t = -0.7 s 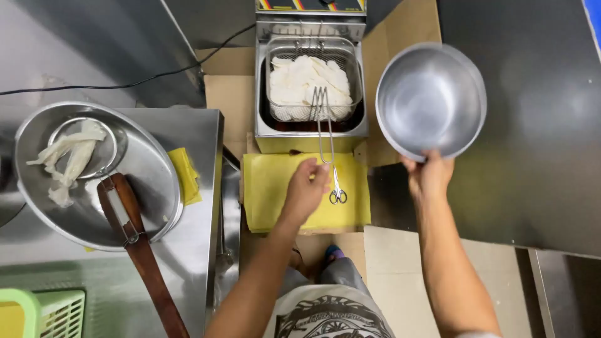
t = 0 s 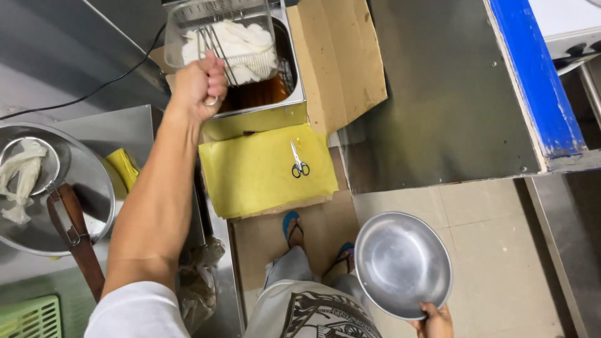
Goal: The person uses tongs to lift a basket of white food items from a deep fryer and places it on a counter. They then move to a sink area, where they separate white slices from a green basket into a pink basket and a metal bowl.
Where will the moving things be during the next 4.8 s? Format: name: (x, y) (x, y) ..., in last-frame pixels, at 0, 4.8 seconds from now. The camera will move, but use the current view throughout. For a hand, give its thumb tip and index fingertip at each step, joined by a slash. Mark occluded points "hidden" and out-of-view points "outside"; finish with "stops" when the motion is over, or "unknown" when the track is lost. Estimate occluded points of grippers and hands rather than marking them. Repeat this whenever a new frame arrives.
round steel bowl: (403, 266) outside
right hand: (421, 304)/(429, 287) outside

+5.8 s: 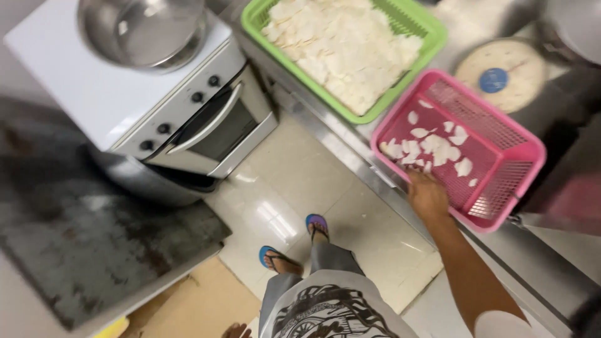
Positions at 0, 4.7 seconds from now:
left hand: (227, 327)/(239, 315) outside
right hand: (411, 181)/(408, 172) outside

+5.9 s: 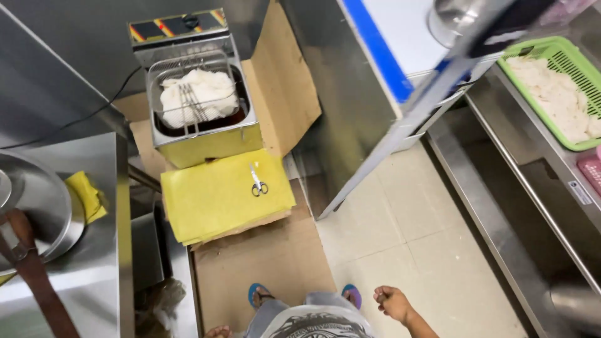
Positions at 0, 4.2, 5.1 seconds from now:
left hand: (237, 316)/(240, 316) (464, 185)/(463, 172) (568, 168)/(561, 162)
right hand: (373, 293)/(373, 295) (479, 310)/(475, 309) outside

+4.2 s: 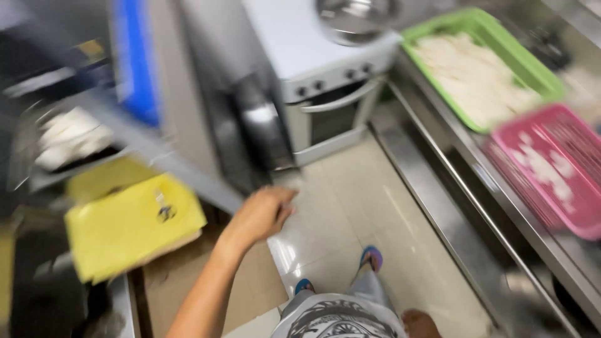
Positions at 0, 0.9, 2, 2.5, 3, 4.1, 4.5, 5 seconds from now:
handful of white slices: hidden hidden (442, 88) (487, 67) (543, 89) (571, 103) (571, 106) (561, 95)
left hand: (295, 208)/(299, 193) (455, 164)/(454, 158) (442, 77)/(440, 82) (492, 60)/(486, 66) (542, 81)/(543, 79) (586, 91)/(580, 93) (581, 95)/(578, 99) (569, 88)/(571, 88)
right hand: (404, 317)/(403, 316) (532, 175)/(528, 165) (443, 86)/(441, 89) (494, 67)/(490, 71) (559, 93)/(547, 95) outside/(597, 121) (591, 108)/(585, 110) (594, 116)/(591, 117)

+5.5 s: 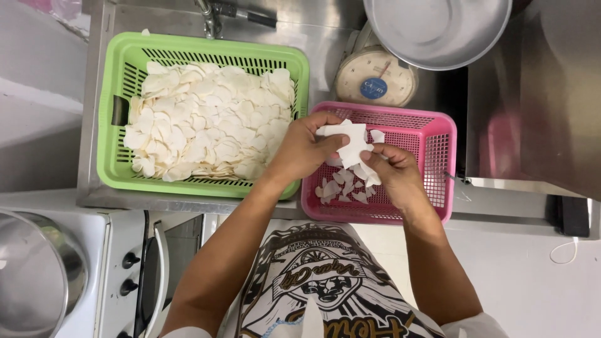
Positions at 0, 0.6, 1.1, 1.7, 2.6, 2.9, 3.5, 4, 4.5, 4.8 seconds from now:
handful of white slices: (350, 146) (375, 159) (390, 180) (399, 186) (399, 162) (381, 155) (389, 98) (398, 176) (371, 151) (361, 134)
left hand: (349, 139)/(348, 124) (369, 106)/(366, 95) outside/(432, 10) (443, 7)/(442, 0) (412, 148)/(414, 144) (390, 145)/(392, 139) (398, 102)/(403, 91) (413, 174)/(409, 145) (361, 161)/(364, 138) (353, 146)/(353, 121)
right hand: (361, 153)/(361, 149) (386, 152)/(380, 154) (406, 177)/(399, 180) (418, 185)/(411, 188) (421, 162)/(414, 161) (400, 161)/(396, 158) (386, 178)/(384, 186) (412, 176)/(421, 159) (430, 106)/(437, 101) (436, 36)/(440, 40)

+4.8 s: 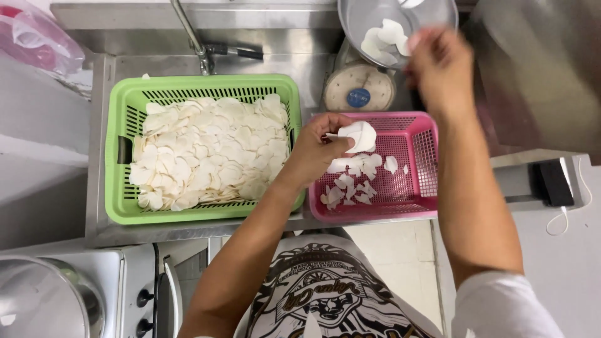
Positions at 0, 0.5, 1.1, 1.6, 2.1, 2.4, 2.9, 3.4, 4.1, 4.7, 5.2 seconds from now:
handful of white slices: (357, 137) (387, 130) (411, 60) (433, 36) (433, 36) (433, 36) (433, 36) (433, 36) (433, 36) (433, 36) hidden
small broken white slice: (391, 164) (391, 164) (391, 164) (391, 164) (391, 164) (386, 163) (378, 172) (366, 170) (374, 152) (358, 167) hidden
left hand: (354, 142)/(350, 122) (381, 131)/(378, 116) (403, 51)/(402, 56) (378, 55)/(385, 44) (357, 155)/(358, 141) (311, 195)/(312, 201) (282, 288)/(283, 287) (281, 323)/(283, 321) outside outside outside
right hand: (408, 44)/(412, 47) (386, 133)/(391, 119) (420, 49)/(414, 80) (434, 16)/(428, 26) (398, 146)/(395, 146) (383, 169)/(384, 162) (382, 173)/(380, 161) (369, 173)/(366, 167) (372, 154)/(372, 146) (355, 162)/(350, 155) (336, 166)/(328, 161)

